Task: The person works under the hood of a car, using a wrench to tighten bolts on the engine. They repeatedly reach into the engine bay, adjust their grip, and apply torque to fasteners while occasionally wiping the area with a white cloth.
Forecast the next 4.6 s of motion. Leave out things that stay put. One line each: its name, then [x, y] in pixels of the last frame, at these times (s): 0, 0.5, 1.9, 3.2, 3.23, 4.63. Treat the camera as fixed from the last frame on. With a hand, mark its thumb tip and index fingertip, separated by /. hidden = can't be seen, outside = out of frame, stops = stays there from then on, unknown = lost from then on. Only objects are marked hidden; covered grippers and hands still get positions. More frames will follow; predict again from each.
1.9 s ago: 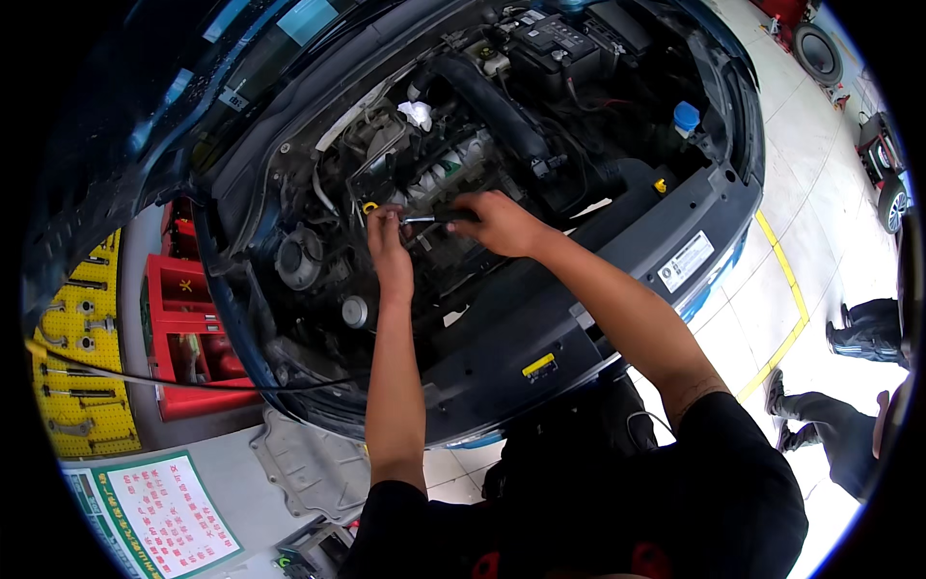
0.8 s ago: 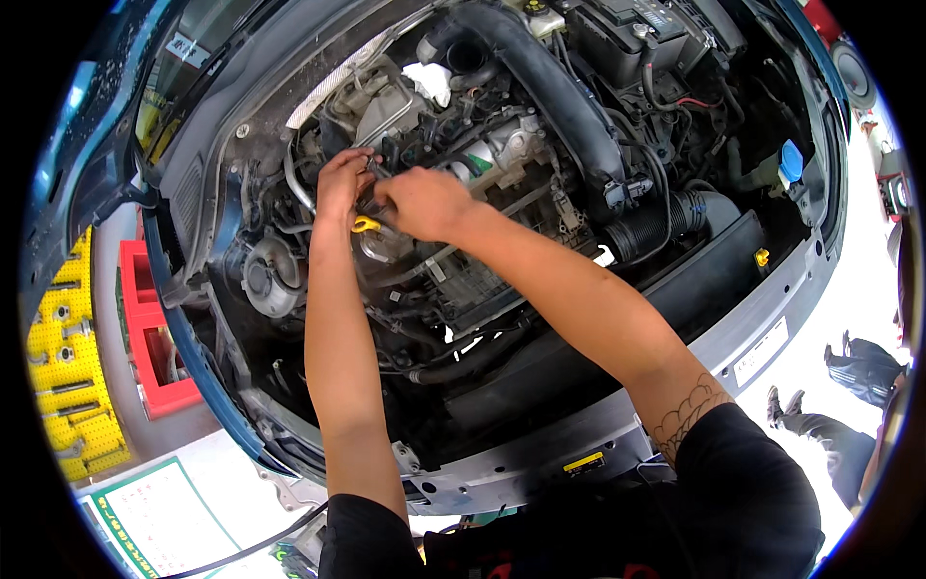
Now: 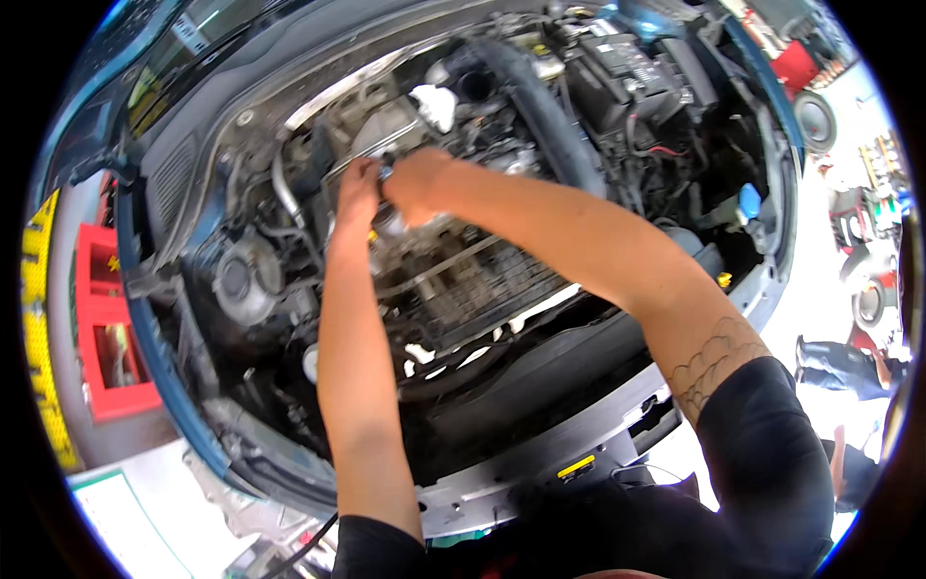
left hand: [374, 162]/[379, 162] [358, 169]/[367, 165] [344, 169]/[350, 163] [371, 167]/[381, 156] stops
right hand: [409, 220]/[415, 205] [408, 230]/[407, 216] [375, 221]/[373, 195] [423, 223]/[419, 204] [422, 222]/[419, 205] [407, 230]/[410, 210]

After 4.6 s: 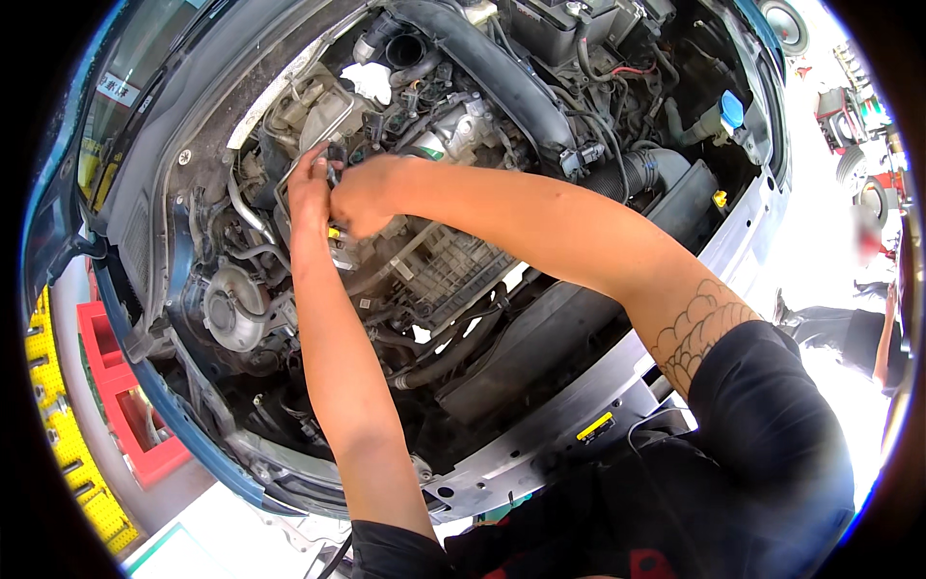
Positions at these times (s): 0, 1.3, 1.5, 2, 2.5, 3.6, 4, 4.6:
ratchet wrench with black handle: [334, 177] [333, 152] [331, 180] [336, 167] [332, 169] [329, 171] [317, 169] hidden
right hand: [366, 215]/[366, 193] [357, 177]/[370, 160] [367, 209]/[370, 189] [355, 191]/[373, 169] [345, 198]/[363, 185] [344, 210]/[351, 183] [352, 201]/[346, 178] [336, 223]/[327, 196]

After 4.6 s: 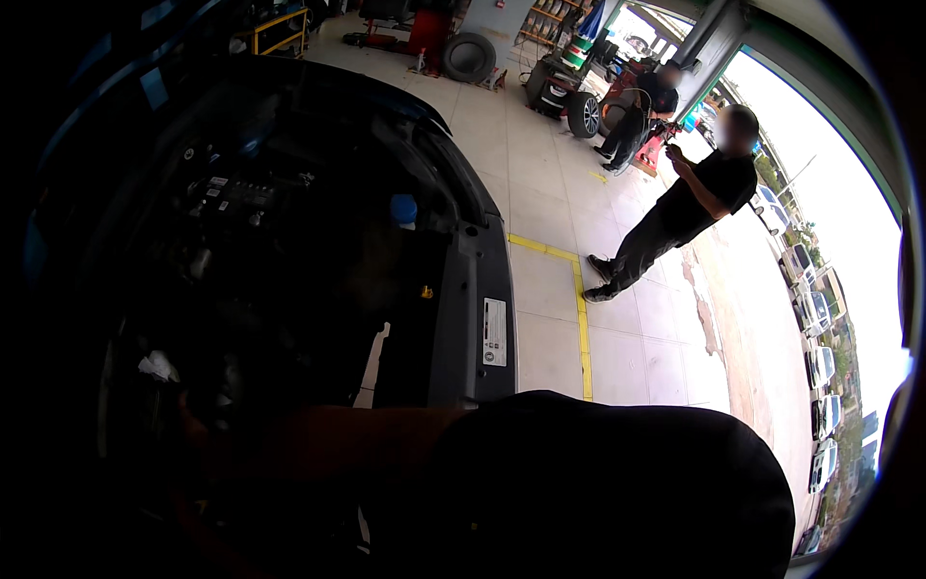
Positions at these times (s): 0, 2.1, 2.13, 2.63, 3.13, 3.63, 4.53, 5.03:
right hand: [206, 493]/[187, 474] [209, 495]/[201, 488] [208, 493]/[200, 485] [190, 438]/[186, 432] [202, 445]/[199, 440] [195, 441]/[193, 439] [175, 421]/[171, 414] [193, 435]/[194, 431]

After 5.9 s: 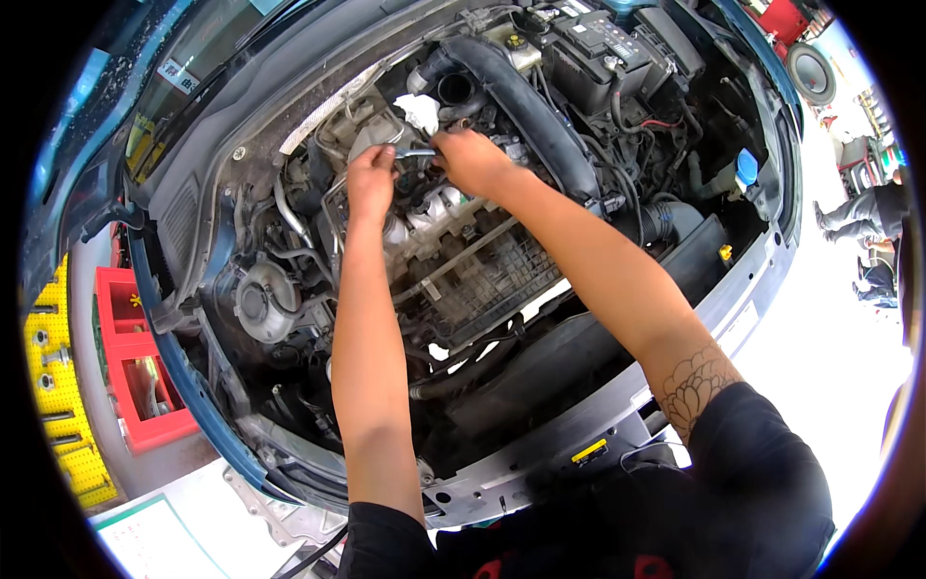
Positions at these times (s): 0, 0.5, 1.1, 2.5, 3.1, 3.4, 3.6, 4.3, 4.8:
ratchet wrench with black handle: [422, 152] [420, 176] [402, 165] [394, 174] [397, 185] [400, 167] [396, 171] [401, 206] [398, 169]
left hand: [391, 147]/[395, 150] [403, 156]/[410, 158] [391, 156]/[404, 157] [393, 155]/[396, 167] [386, 158]/[401, 183] [395, 156]/[382, 180] [398, 157]/[379, 182] [381, 159]/[400, 176] [399, 155]/[389, 186]
right hand: [440, 162]/[439, 152] [438, 205]/[434, 180] [471, 335]/[469, 323] [488, 356]/[477, 353] [483, 351]/[484, 344] [493, 344]/[484, 346] [488, 351]/[477, 353] [487, 349]/[473, 347] [490, 350]/[480, 350]

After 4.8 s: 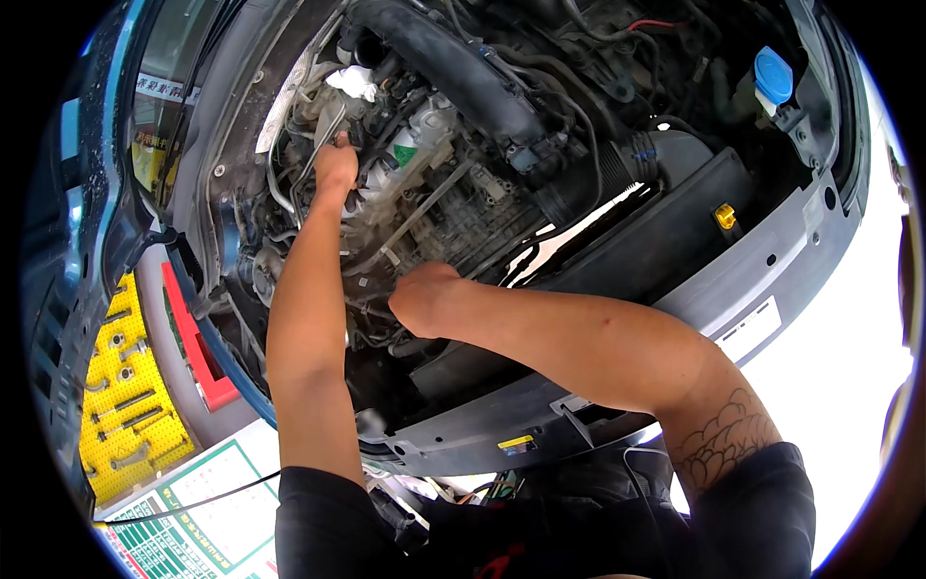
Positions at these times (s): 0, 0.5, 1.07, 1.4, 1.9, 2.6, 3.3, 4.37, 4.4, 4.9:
ratchet wrench with black handle: [349, 142] [351, 144] [349, 127] [355, 111] [358, 116] [357, 121] [357, 111] [354, 114] [356, 115] hidden
left hand: [342, 130]/[348, 159] [347, 130]/[347, 161] [346, 102]/[355, 127] [363, 94]/[348, 108] [360, 99]/[360, 119] [354, 99]/[357, 129] [371, 97]/[352, 106] [371, 105]/[347, 113] [369, 108]/[346, 113] [376, 96]/[360, 102]
right hand: [428, 319]/[425, 318] [433, 320]/[430, 318] [425, 315]/[416, 304] [419, 326]/[412, 317] [416, 332]/[410, 325] [417, 339]/[412, 330] [416, 336]/[409, 329] [416, 333]/[411, 326] [414, 333]/[409, 326] [420, 262]/[408, 257]

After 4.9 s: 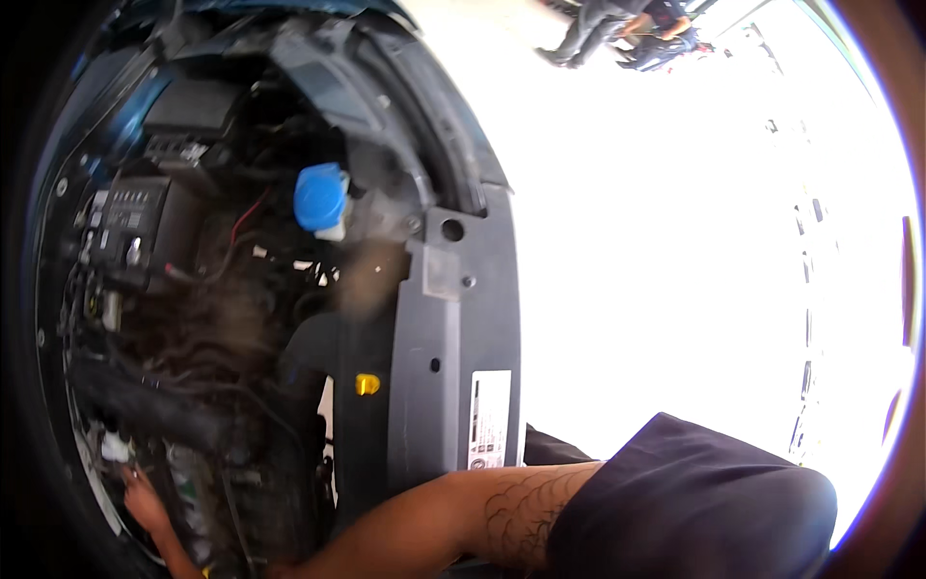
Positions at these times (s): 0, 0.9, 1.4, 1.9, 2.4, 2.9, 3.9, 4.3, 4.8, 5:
left hand: [135, 442]/[131, 452] [137, 410]/[133, 418] [134, 411]/[131, 417] [134, 418]/[131, 423] [131, 427]/[129, 432] [134, 440]/[133, 442] [129, 456]/[133, 472] [129, 457]/[130, 471] [116, 429]/[117, 446] [118, 419]/[118, 438]

